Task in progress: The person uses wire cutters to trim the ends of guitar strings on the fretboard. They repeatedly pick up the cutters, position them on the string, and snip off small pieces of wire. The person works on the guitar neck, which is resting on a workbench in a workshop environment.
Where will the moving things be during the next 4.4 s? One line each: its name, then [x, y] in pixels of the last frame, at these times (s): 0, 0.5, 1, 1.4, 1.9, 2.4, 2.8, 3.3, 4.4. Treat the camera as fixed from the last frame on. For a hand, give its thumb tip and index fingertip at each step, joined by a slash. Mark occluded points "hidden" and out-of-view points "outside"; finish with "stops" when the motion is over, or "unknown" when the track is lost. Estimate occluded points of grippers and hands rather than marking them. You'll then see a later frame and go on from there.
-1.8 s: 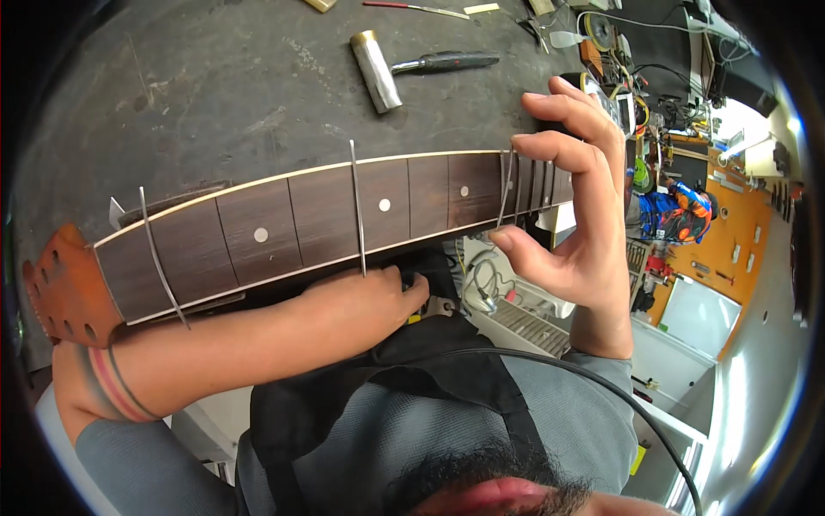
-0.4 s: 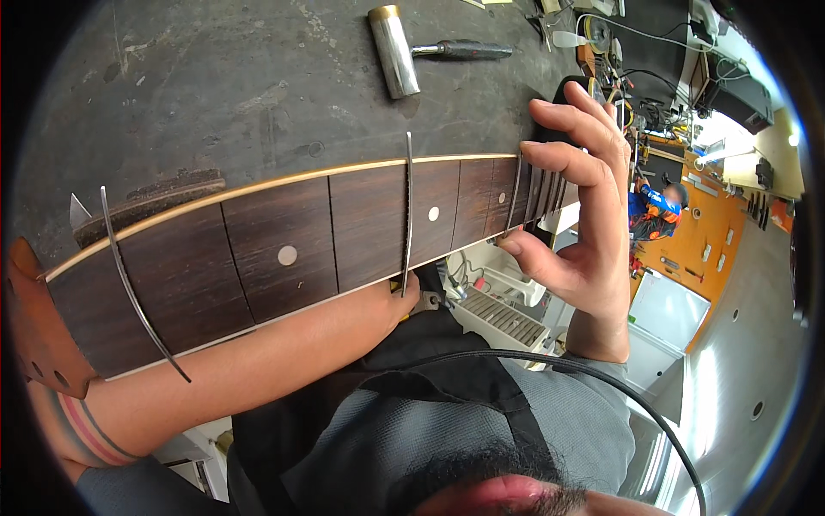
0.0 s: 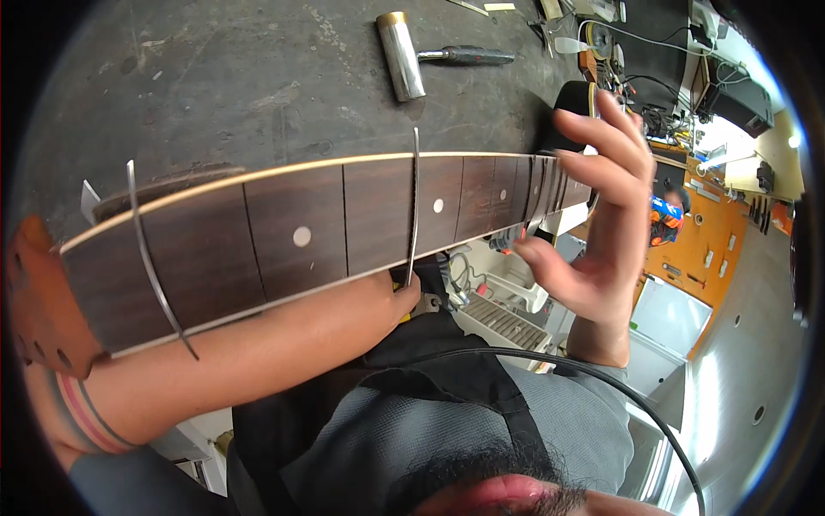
fret cutters with green and yellow handles: [420, 306] [417, 293] [372, 305] [430, 324] [442, 323] [433, 326] [415, 318] [438, 318] [414, 317]
short silver fret wire: [539, 197] [562, 305] [516, 296] [511, 302] [508, 293] [494, 288] [505, 279] stops
left hand: [372, 306]/[407, 273] [368, 309]/[414, 271] [371, 350]/[382, 309] [401, 374]/[435, 294] [408, 380]/[446, 292] [414, 360]/[439, 301] [406, 353]/[419, 314] [397, 371]/[442, 288] [406, 362]/[420, 289]
right hand: [521, 247]/[577, 149] [563, 327]/[579, 276] [514, 308]/[508, 295] [512, 310]/[509, 296] [507, 299]/[510, 288] [489, 292]/[503, 288] [500, 288]/[505, 277] stops

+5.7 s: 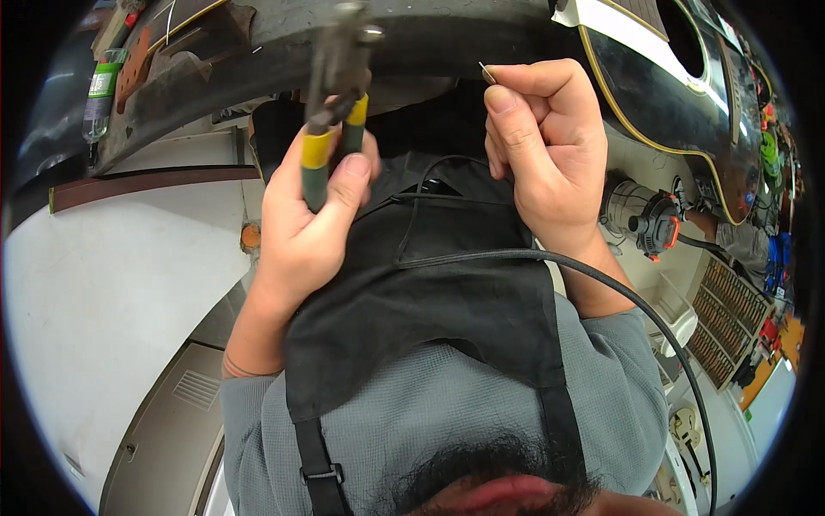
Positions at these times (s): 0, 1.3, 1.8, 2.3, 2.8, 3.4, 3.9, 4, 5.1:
fret cutters with green and yellow handles: [336, 110] [413, 148] [413, 150] [413, 151] [410, 147] [324, 90] [374, 28] [364, 17] [427, 168]
short silver fret wire: [489, 75] [480, 82] [475, 83] [475, 86] [477, 82] [477, 85] [467, 114] [466, 124] outside
left hand: [366, 165]/[366, 104] [369, 213]/[405, 92] [369, 207]/[407, 102] [366, 208]/[409, 107] [394, 184]/[400, 112] [398, 141]/[368, 69] [462, 118]/[425, 38] [461, 123]/[423, 37] [362, 168]/[429, 138]
right hand: [491, 95]/[485, 79] [485, 93]/[475, 74] [483, 103]/[473, 85] [485, 106]/[474, 89] [484, 99]/[478, 88] [487, 81]/[458, 74] [488, 103]/[452, 83] [477, 157]/[474, 55] unknown

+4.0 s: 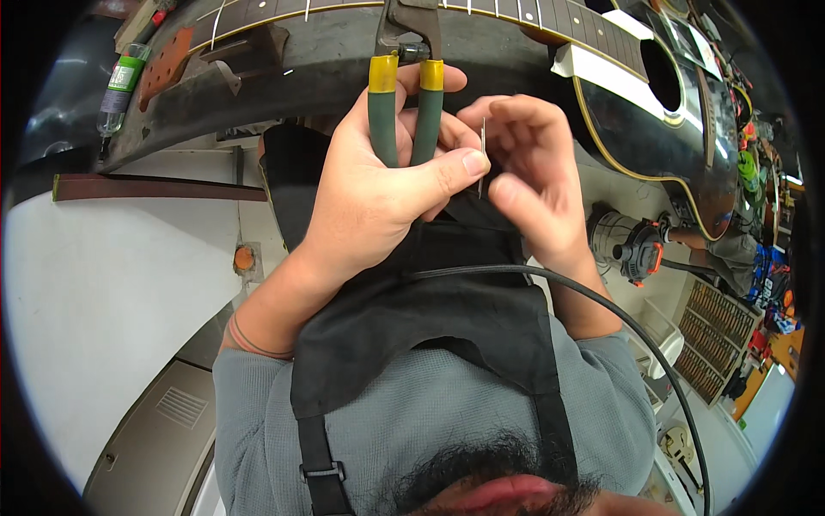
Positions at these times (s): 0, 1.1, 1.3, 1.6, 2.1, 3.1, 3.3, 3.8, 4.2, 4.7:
fret cutters with green and yellow handles: [406, 59] [439, 195] [418, 182] [408, 161] hidden hidden hidden hidden hidden [411, 164]
short silver fret wire: [482, 157] outside outside outside outside outside outside outside outside outside
left hand: [481, 157]/[449, 82] [379, 192]/[440, 169] [373, 182]/[427, 160] [357, 175]/[409, 147] [359, 159]/[411, 136] [333, 155]/[389, 127] [334, 154]/[390, 126] [340, 157]/[396, 129] [351, 163]/[407, 138] [360, 179]/[411, 148]
right hand: [492, 185]/[491, 101] [517, 14]/outside [477, 9]/outside [455, 30]/outside [464, 30]/outside [451, 39]/outside [451, 40]/outside [452, 36]/outside [462, 22]/outside [473, 32]/outside

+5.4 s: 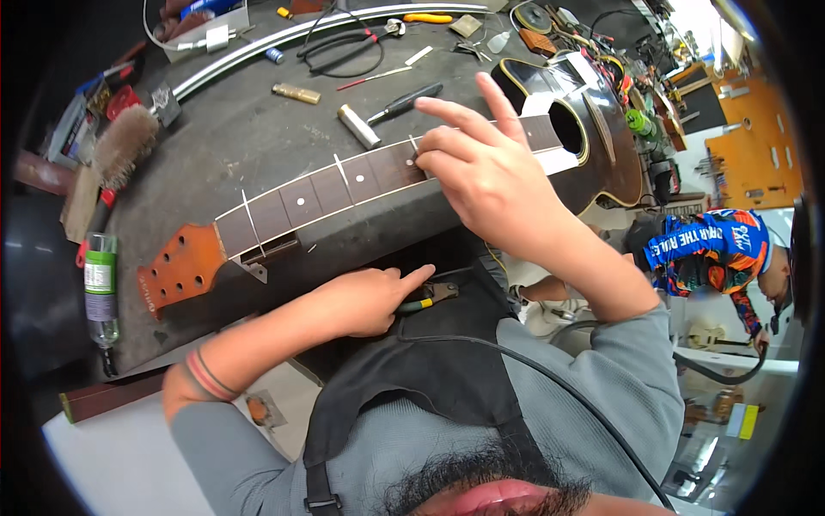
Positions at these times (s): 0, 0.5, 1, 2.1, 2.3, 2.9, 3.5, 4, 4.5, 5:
fret cutters with green and yellow handles: [428, 295] [426, 337] [382, 310] [419, 280] [438, 275] [453, 283] [450, 285] [444, 285] stops
short silver fret wire: hidden hidden hidden [560, 200] [506, 221] [492, 235] [487, 235] [475, 238] stops
left hand: [386, 315]/[428, 268] [396, 364]/[424, 308] [430, 335]/[408, 269] [440, 318]/[419, 248] [438, 314]/[426, 241] [445, 326]/[438, 251] [438, 333]/[434, 255] [456, 312]/[432, 273] [435, 333]/[425, 256] [435, 331]/[428, 259]
right hand: [450, 175]/[436, 166] [534, 72]/[530, 63] [557, 70]/[556, 64] [574, 203]/[568, 192] [515, 225]/[504, 220] [502, 239]/[488, 236] [494, 241]/[485, 236] [483, 243]/[478, 238] [492, 241]/[480, 237] [484, 244]/[476, 241]

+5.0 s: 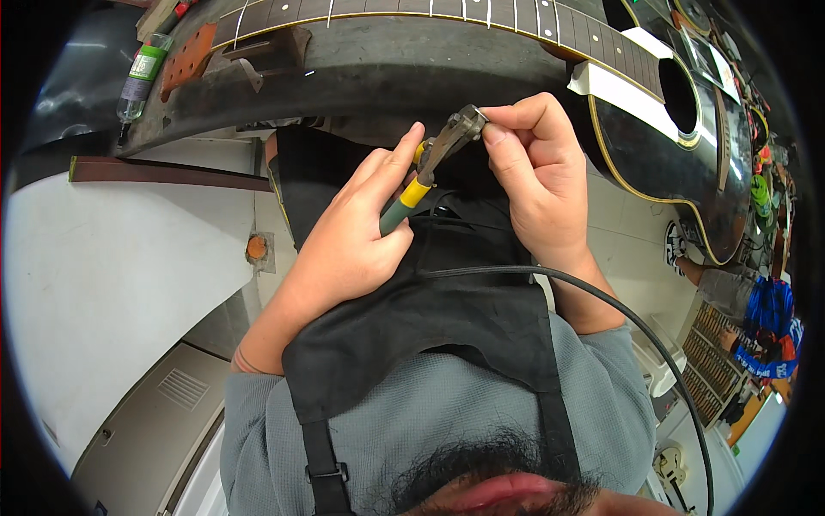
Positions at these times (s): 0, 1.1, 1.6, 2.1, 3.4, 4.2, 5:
fret cutters with green and yellow handles: [428, 169] [423, 167] [428, 170] [429, 171] [338, 146] [399, 152] [415, 203]
short silver fret wire: [485, 117] [490, 115] [487, 119] [485, 120] [462, 173] [493, 138] [474, 150]
left hand: [392, 218]/[423, 127] [391, 223]/[417, 125] [391, 223]/[420, 126] [390, 225]/[422, 128] [415, 180]/[395, 117] [451, 144]/[424, 71] [438, 156]/[420, 102]
right hand: [490, 131]/[482, 122] [502, 123]/[477, 116] [491, 132]/[481, 116] [488, 135]/[483, 122] [467, 172]/[469, 160] [489, 147]/[507, 140] [472, 156]/[484, 152]

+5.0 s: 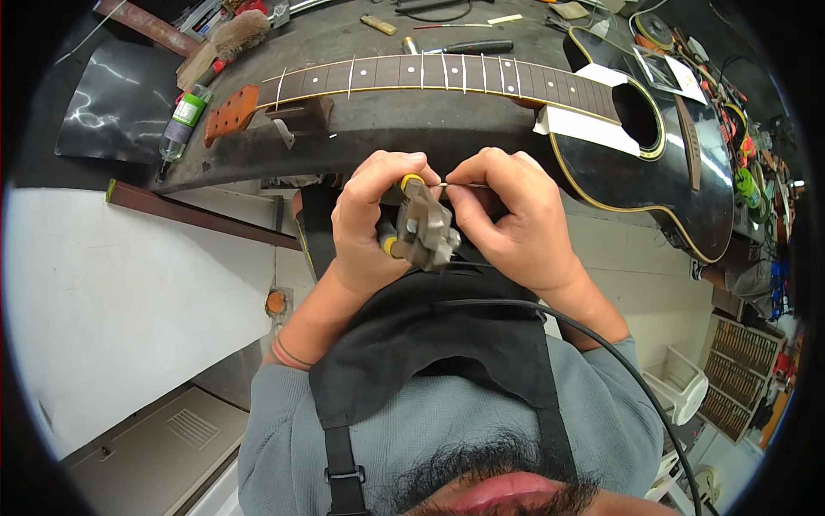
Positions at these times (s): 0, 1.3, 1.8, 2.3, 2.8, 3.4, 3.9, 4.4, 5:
fret cutters with green and yellow handles: [416, 227] [404, 176] [404, 186] [407, 185] [402, 187] [406, 184] [403, 195] [281, 201] [302, 185]
short silver fret wire: [458, 186] [438, 167] [427, 173] [426, 173] [420, 177] [424, 174] [418, 183] [418, 191] [420, 178]
left hand: [434, 196]/[414, 151] [398, 210]/[395, 124] [393, 213]/[394, 125] [394, 210]/[400, 127] [382, 207]/[398, 137] [398, 193]/[398, 140] [409, 205]/[397, 154] [323, 182]/[329, 166] [359, 192]/[339, 129]
right hand: [458, 192]/[465, 187] [447, 187]/[457, 169] [438, 192]/[449, 175] [438, 195]/[447, 177] [432, 194]/[444, 177] [437, 188]/[446, 174] [432, 195]/[442, 183] [423, 205]/[436, 191] [430, 182]/[429, 178]

